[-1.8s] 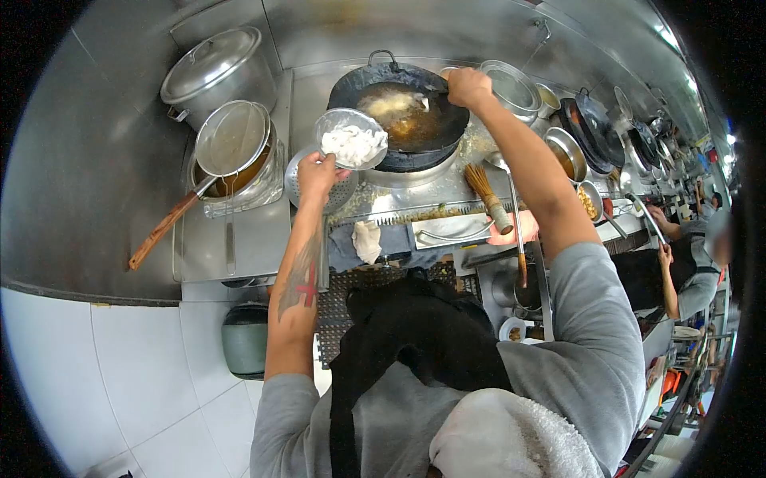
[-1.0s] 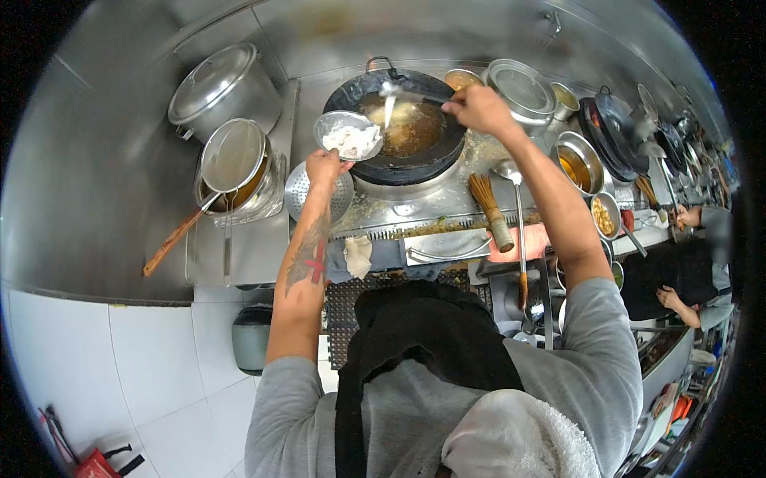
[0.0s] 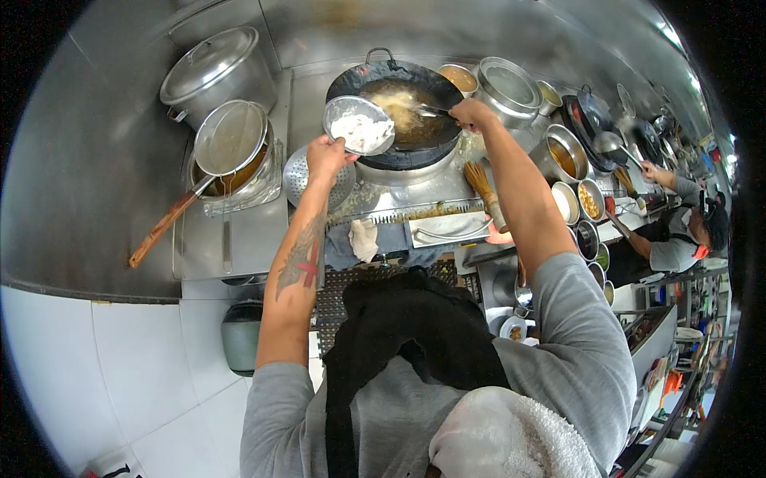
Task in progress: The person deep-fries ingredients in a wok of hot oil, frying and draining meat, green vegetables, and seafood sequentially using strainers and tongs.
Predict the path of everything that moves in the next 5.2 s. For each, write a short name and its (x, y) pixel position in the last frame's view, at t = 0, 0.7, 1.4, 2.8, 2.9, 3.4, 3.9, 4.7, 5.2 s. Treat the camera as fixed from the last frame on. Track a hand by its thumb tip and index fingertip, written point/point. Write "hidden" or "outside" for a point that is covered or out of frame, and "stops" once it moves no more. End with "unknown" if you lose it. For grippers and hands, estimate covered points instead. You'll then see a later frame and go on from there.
small steel bowl: (359, 125) (377, 114) (358, 112) (404, 109) (410, 105) (360, 110) (380, 102) (365, 105) (361, 100)
metal tongs with black grips: (433, 111) (428, 121) (439, 91) (439, 109) (430, 117) (430, 101) (430, 84) (420, 96) (432, 116)
batch of battered meat pieces: (360, 131) (361, 121) (347, 128) (375, 119) (378, 115) (348, 129) (370, 121) (355, 118) (399, 107)
left hand: (343, 140)/(344, 146) (350, 131)/(356, 132) (344, 127)/(346, 129) (382, 117)/(387, 121) (388, 114)/(392, 117) (350, 120)/(351, 124) (361, 106)/(362, 111) (350, 109)/(343, 112) (346, 106)/(339, 108)
right hand: (453, 116)/(464, 122) (452, 130)/(461, 123) (453, 90)/(458, 86) (455, 120)/(459, 119) (449, 128)/(451, 130) (429, 77)/(429, 77) (448, 93)/(460, 85) (441, 103)/(441, 102) (449, 115)/(448, 115)

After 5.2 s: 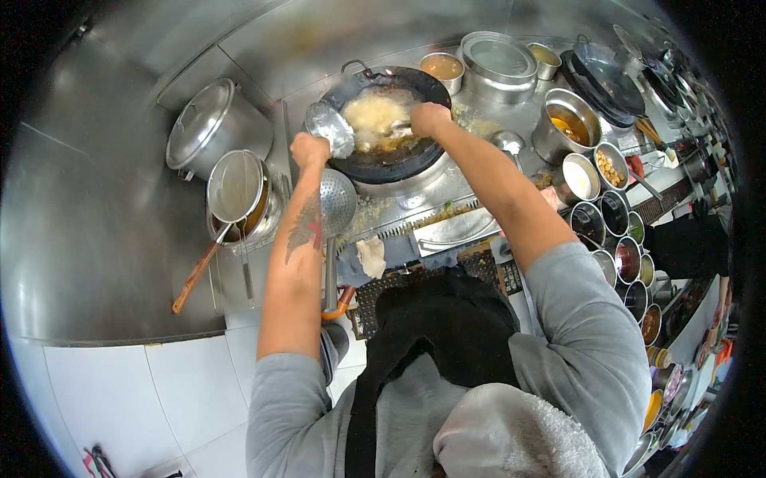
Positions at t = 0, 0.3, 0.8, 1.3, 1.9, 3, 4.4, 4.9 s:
small steel bowl: (329, 129) (326, 125) (362, 121) (333, 135) (329, 183) (392, 106) (248, 412) (249, 413)
metal tongs with black grips: (402, 124) (380, 99) (426, 111) (412, 87) (416, 114) (533, 52) (157, 370) (170, 338)
left hand: (316, 140)/(312, 143) (307, 134)/(309, 142) (342, 129)/(344, 136) (317, 155)/(318, 166) (309, 200)/(309, 211) (368, 117)/(369, 127) (248, 432)/(252, 434) (246, 431)/(249, 436)
right hand: (418, 118)/(419, 118) (408, 101)/(418, 96) (445, 131)/(450, 130) (430, 81)/(432, 77) (454, 117)/(460, 110) (514, 71)/(516, 73) (248, 310)/(259, 307) (236, 291)/(246, 285)

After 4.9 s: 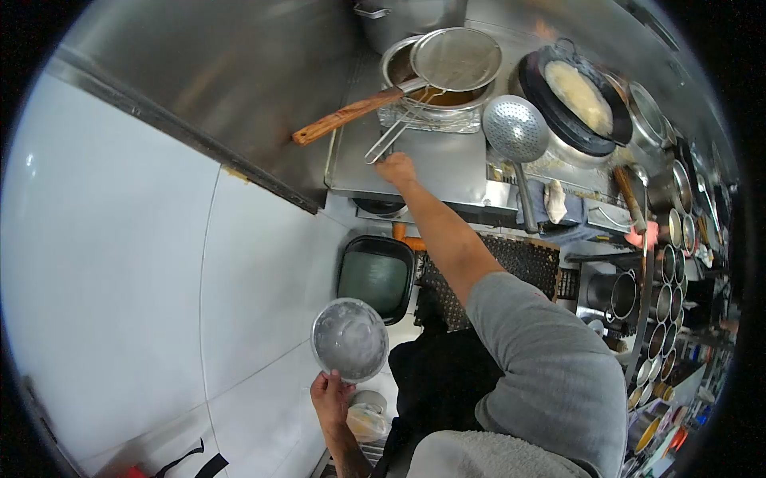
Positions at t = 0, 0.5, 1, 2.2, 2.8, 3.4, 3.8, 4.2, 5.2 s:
small steel bowl: (349, 339) (509, 278) (574, 465) hidden hidden hidden hidden hidden hidden
wire-handled mesh skimmer: (452, 63) (452, 63) (452, 63) (461, 61) (507, 49) (605, 62) (612, 77) (609, 86) (613, 84)
left hand: (335, 369)/(338, 377) (474, 288)/(472, 290) (578, 454)/(574, 452) (448, 148)/(444, 138) (503, 69)/(500, 63) (612, 114)/(607, 106) (623, 114)/(618, 106) (615, 134)/(609, 129) (625, 120)/(621, 112)
right hand: (382, 164)/(396, 163) (522, 341)/(527, 337) (502, 445)/(503, 443) (531, 354)/(535, 349) (563, 356)/(565, 353) (612, 323)/(612, 320) (602, 335)/(602, 334) (607, 320)/(605, 320) (627, 309)/(627, 306)

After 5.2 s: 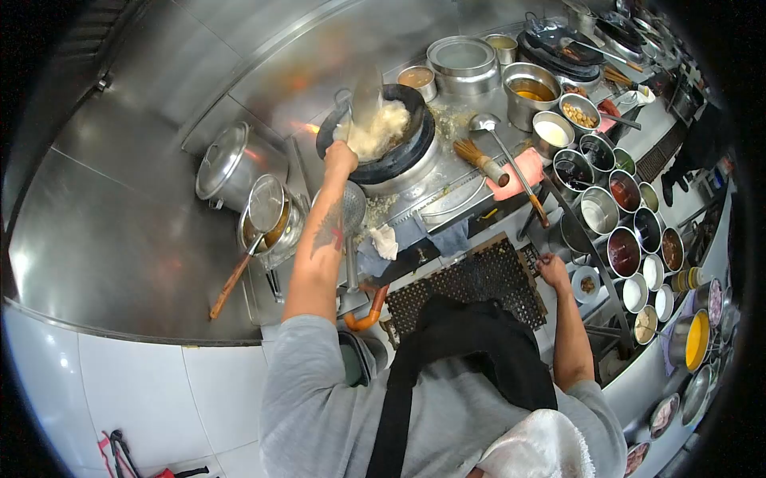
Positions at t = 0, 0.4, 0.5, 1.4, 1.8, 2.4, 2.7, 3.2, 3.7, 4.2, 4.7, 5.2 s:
wire-handled mesh skimmer: (365, 100) (388, 112) (379, 107) (326, 139) (345, 143) (333, 133) (332, 125) (324, 136) (316, 139) (321, 139) (344, 123) (369, 128)
long steel ladle with wooden grip: (509, 159) (506, 157) (504, 148) (382, 126) (385, 127) (374, 128) (372, 127) (375, 127) (364, 142) (371, 125) (399, 125) (400, 130)
batch of battered meat pieces: (377, 129) (377, 129) (377, 129) (377, 129) (370, 134) (353, 121) (345, 117) (344, 125) (329, 127) (337, 131) (349, 132) (381, 119)
left hand: (344, 149)/(341, 144) (354, 163)/(352, 153) (349, 158)/(349, 150) (322, 177)/(325, 178) (335, 176)/(339, 176) (327, 176)/(331, 177) (328, 174)/(332, 174) (324, 184)/(323, 183) (325, 187)/(326, 185) (330, 191)/(331, 187) (355, 181)/(351, 180) (380, 179)/(378, 178)
right hand: (539, 262)/(543, 257) (529, 206)/(534, 198) (521, 194)/(523, 190) (385, 161)/(387, 170) (396, 168)/(403, 176) (396, 169)/(401, 166) (395, 164)/(399, 160) (406, 175)/(410, 170) (406, 182)/(408, 176) (395, 174)/(401, 169) (465, 152)/(461, 145) (452, 156)/(451, 155)

